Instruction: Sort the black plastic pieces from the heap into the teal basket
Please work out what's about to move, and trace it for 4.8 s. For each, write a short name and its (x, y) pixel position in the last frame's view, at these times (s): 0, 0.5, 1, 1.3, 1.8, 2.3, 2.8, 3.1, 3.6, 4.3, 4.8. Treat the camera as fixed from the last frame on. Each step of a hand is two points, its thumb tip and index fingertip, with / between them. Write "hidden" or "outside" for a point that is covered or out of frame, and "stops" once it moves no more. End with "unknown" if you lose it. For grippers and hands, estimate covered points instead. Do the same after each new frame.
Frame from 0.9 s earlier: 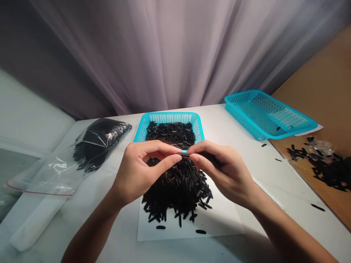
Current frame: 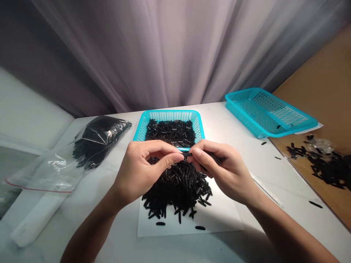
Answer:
left hand: (181, 154)/(182, 157) (179, 145)/(178, 150) (181, 147)/(181, 151) (175, 143)/(177, 145) (177, 148)/(178, 153) (172, 139)/(179, 143) (179, 149)/(180, 151) (178, 148)/(180, 148) (178, 149)/(180, 146) (182, 149)/(181, 143) (182, 158)/(186, 159)
right hand: (190, 152)/(192, 168) (186, 130)/(184, 139) (184, 150)/(182, 160) (186, 149)/(185, 160) (189, 148)/(185, 159) (187, 148)/(185, 159) (187, 154)/(185, 159) (185, 151)/(185, 159) (187, 151)/(187, 157) (180, 152)/(181, 151) (177, 162)/(175, 155)

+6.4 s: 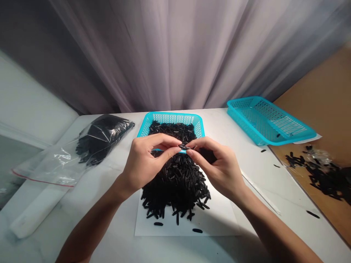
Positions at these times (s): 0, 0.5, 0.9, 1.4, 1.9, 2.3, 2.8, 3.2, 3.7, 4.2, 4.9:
small black plastic piece: (184, 148) (184, 148) (185, 146) (185, 148) (185, 150) (185, 150) (191, 142) hidden hidden hidden hidden
left hand: (180, 148)/(181, 143) (180, 149)/(181, 146) (180, 148)/(181, 142) (182, 149)/(183, 147) (179, 149)/(183, 150) (181, 151)/(184, 150) (179, 148)/(180, 144) (186, 156)/(182, 148) (184, 158)/(181, 149) (183, 155)/(181, 152) (183, 155)/(181, 154)
right hand: (189, 150)/(188, 150) (189, 150)/(187, 151) (192, 148)/(190, 150) (190, 150)/(188, 151) (188, 153)/(186, 153) (189, 153)/(187, 152) (194, 141)/(191, 139) (183, 155)/(178, 154) (186, 156)/(182, 156) (190, 153)/(188, 150) (193, 156)/(194, 156)

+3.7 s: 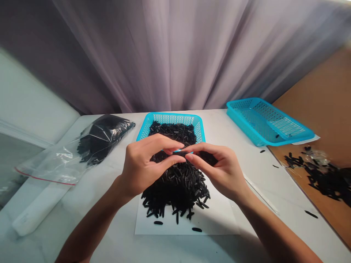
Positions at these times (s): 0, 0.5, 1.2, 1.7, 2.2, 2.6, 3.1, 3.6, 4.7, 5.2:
heap of black plastic pieces: (175, 185) (175, 185) (175, 185) (175, 185) (175, 185) (175, 185) (175, 185) (170, 182) (168, 185) (171, 191)
left hand: (183, 157)/(181, 149) (182, 154)/(180, 151) (182, 154)/(181, 153) (186, 157)/(183, 155) (183, 154)/(181, 156) (169, 133)/(168, 129) (167, 140)/(169, 132) (150, 220)/(150, 165) (165, 166)/(164, 161) (160, 210)/(161, 161)
right hand: (185, 155)/(182, 155) (190, 152)/(187, 149) (192, 155)/(193, 155) (192, 156)/(192, 157) (191, 156)/(191, 160) (188, 150)/(187, 153) (164, 193)/(160, 170) (193, 231)/(187, 171) (189, 178)/(180, 170) (189, 210)/(187, 159)

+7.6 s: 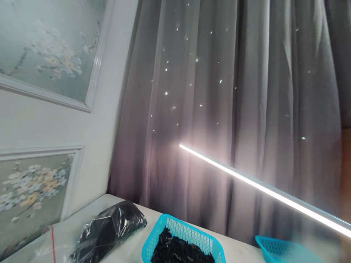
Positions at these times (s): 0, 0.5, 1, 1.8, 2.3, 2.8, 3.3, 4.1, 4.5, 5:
small black plastic piece: hidden hidden hidden hidden hidden outside (194, 232) (195, 216) stops

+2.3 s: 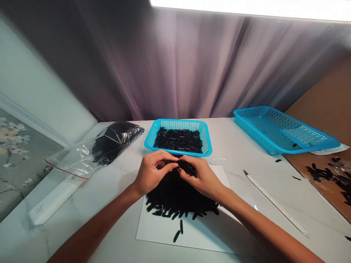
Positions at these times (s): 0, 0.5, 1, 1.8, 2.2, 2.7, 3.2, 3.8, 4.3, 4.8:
small black plastic piece: hidden (180, 148) (184, 122) (185, 106) (184, 107) (184, 107) (183, 109) (181, 111) (182, 109) (184, 108)
left hand: (178, 164)/(177, 160) (181, 147)/(179, 147) (184, 123)/(183, 121) (184, 109)/(184, 104) (183, 110)/(183, 105) (182, 112)/(181, 107) (181, 109)/(171, 110) (178, 105)/(165, 109) (177, 105)/(174, 106) (180, 110)/(176, 106)
right hand: (180, 169)/(178, 171) (174, 171)/(175, 153) (186, 120)/(186, 125) (187, 107)/(188, 104) (187, 108)/(187, 100) (189, 105)/(188, 112) (188, 104)/(187, 116) (184, 111)/(180, 106) (186, 109)/(188, 105) (188, 108)/(190, 105)

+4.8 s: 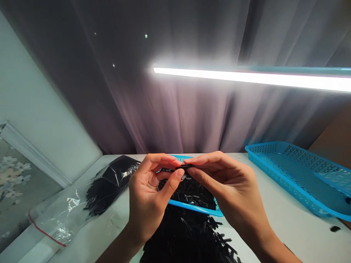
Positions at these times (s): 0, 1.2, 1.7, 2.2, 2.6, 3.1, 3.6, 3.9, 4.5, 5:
small black plastic piece: (185, 167) (185, 169) (185, 170) (185, 170) (185, 171) (196, 154) hidden hidden hidden hidden
left hand: (181, 167)/(176, 162) (179, 169)/(180, 166) (179, 171)/(179, 167) (178, 171)/(182, 169) (178, 172)/(180, 172) (179, 172)/(174, 170) (184, 178)/(177, 168) (179, 174)/(179, 174) stops
right hand: (189, 168)/(192, 165) (188, 168)/(187, 162) (188, 173)/(190, 163) (188, 173)/(191, 165) (189, 174)/(193, 167) (196, 158)/(196, 150) (189, 174)/(188, 170) (190, 173)/(189, 168) (190, 173)/(190, 174) (189, 173)/(190, 175)

